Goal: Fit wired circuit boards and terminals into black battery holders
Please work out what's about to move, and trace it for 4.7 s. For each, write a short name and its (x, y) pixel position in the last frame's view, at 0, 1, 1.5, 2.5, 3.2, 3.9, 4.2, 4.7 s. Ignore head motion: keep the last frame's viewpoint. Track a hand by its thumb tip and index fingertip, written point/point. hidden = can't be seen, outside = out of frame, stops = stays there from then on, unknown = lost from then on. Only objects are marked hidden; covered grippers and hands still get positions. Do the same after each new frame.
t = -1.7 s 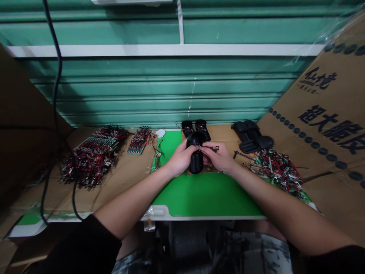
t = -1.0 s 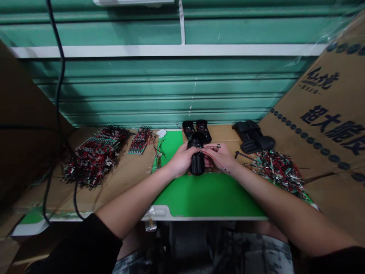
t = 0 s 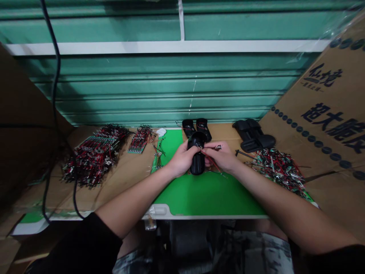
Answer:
black battery holder: (197, 154) (197, 154) (197, 154) (185, 144) (198, 159) (197, 158) (197, 159) (194, 156)
small wired circuit board: (202, 149) (202, 149) (201, 148) (196, 142) (203, 147) (202, 147) (201, 147) (197, 148)
left hand: (203, 149)/(201, 145) (204, 149)/(202, 145) (203, 149)/(201, 145) (191, 135)/(194, 138) (208, 157)/(205, 148) (200, 146)/(207, 156) (199, 147)/(199, 145) (195, 144)/(195, 145)
right hand: (197, 152)/(203, 155) (197, 150)/(203, 155) (197, 151)/(204, 154) (205, 144)/(206, 142) (208, 139)/(209, 141) (206, 143)/(202, 143) (206, 143)/(200, 142) (197, 156)/(196, 144)

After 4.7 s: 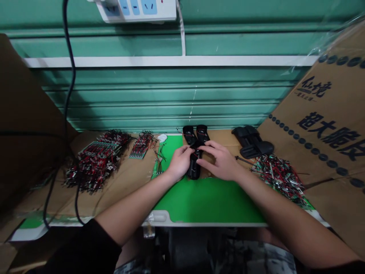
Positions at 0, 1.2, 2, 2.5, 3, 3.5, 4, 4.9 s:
black battery holder: (194, 162) (218, 142) (213, 137) stops
black battery holder: (244, 139) (244, 139) (244, 139) (244, 139) (245, 132) (232, 126) (204, 159) (207, 171)
strip of wired circuit boards: (159, 163) (159, 163) (159, 163) (159, 163) (159, 163) (159, 163) (169, 160) (193, 152)
left hand: (195, 150)/(196, 151) (201, 158)/(201, 158) (200, 159)/(201, 160) (200, 160)/(201, 161) (199, 160)/(201, 161) (193, 155)/(193, 159) (167, 165)/(165, 159) (194, 141)/(183, 139)
right hand: (198, 162)/(196, 150) (214, 153)/(215, 131) (211, 148)/(217, 131) (231, 142)/(238, 141) (231, 141)/(238, 135) (230, 132)/(228, 129) (206, 166)/(204, 149) (202, 157)/(204, 153)

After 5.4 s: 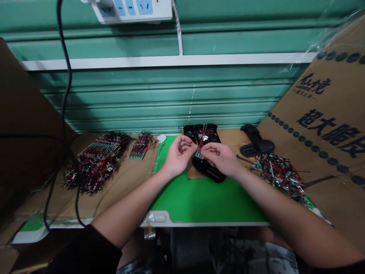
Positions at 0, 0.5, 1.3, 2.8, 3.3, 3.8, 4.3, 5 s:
strip of wired circuit boards: (198, 155) (201, 148) (201, 150) (202, 152) (201, 148) (171, 134) (177, 171) (178, 176)
small wired circuit board: hidden hidden hidden hidden (204, 150) (214, 153) (208, 152) (204, 152)
left hand: (199, 147)/(190, 143) (202, 150)/(199, 152) (201, 153)/(198, 152) (203, 155)/(201, 155) (203, 152)/(199, 151) (167, 137)/(165, 136) (182, 164)/(177, 166) (199, 150)/(196, 151)
right hand: (199, 153)/(202, 153) (202, 148)/(205, 148) (202, 151)/(203, 155) (203, 155)/(204, 159) (204, 159)/(204, 154) (214, 149)/(212, 151) (207, 148)/(212, 146) (202, 149)/(209, 147)

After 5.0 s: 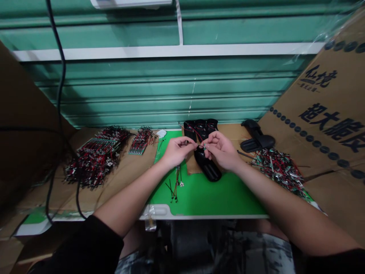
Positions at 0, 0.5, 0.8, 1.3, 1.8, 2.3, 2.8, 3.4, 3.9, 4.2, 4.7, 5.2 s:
black battery holder: (208, 164) (208, 164) (208, 164) (208, 164) (208, 164) (206, 163) (195, 154) (196, 150) (197, 149) (197, 150) stops
small wired circuit board: (204, 147) (203, 151) (203, 149) (206, 146) (204, 147) (209, 138) (212, 135) (201, 144) (201, 143) (201, 144) (202, 146) (203, 148)
left hand: (199, 145)/(196, 146) (199, 141)/(197, 142) (199, 143)/(196, 145) (202, 144)/(197, 147) (200, 144)/(196, 143) (202, 160)/(196, 157) (198, 143)/(194, 148) (200, 145)/(197, 142) (201, 145)/(199, 142) (203, 146)/(199, 143) stops
right hand: (202, 144)/(209, 142) (200, 147)/(207, 146) (201, 147)/(208, 145) (203, 143)/(206, 139) (205, 143)/(203, 149) (210, 137)/(204, 137) (213, 132)/(209, 132) (202, 146)/(200, 142) (201, 146)/(200, 142) (202, 149)/(199, 143) (201, 148)/(201, 150) (202, 151)/(205, 153)

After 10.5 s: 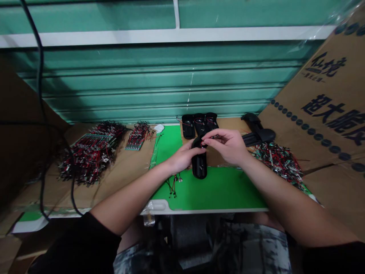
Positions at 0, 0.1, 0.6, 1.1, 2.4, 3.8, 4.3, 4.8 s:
black battery holder: (199, 158) (199, 158) (197, 160) (195, 154) (226, 125) stops
strip of wired circuit boards: (175, 178) (175, 178) (175, 178) (175, 178) (175, 178) (175, 178) (175, 178) (176, 169)
black battery holder: (258, 138) (258, 138) (258, 138) (258, 138) (258, 138) (240, 123) (203, 152) (204, 156)
left hand: (208, 150)/(206, 144) (208, 150)/(207, 144) (203, 148)/(205, 149) (196, 143)/(193, 139) (200, 147)/(197, 142) (198, 140)/(196, 145) (186, 147)/(177, 151) (180, 173)/(177, 165)
right hand: (202, 142)/(202, 140) (202, 142)/(202, 140) (204, 139)/(202, 137) (200, 146)/(198, 142) (223, 138)/(226, 119) (232, 133)/(235, 123) (199, 156)/(191, 152) (198, 180)/(192, 157)

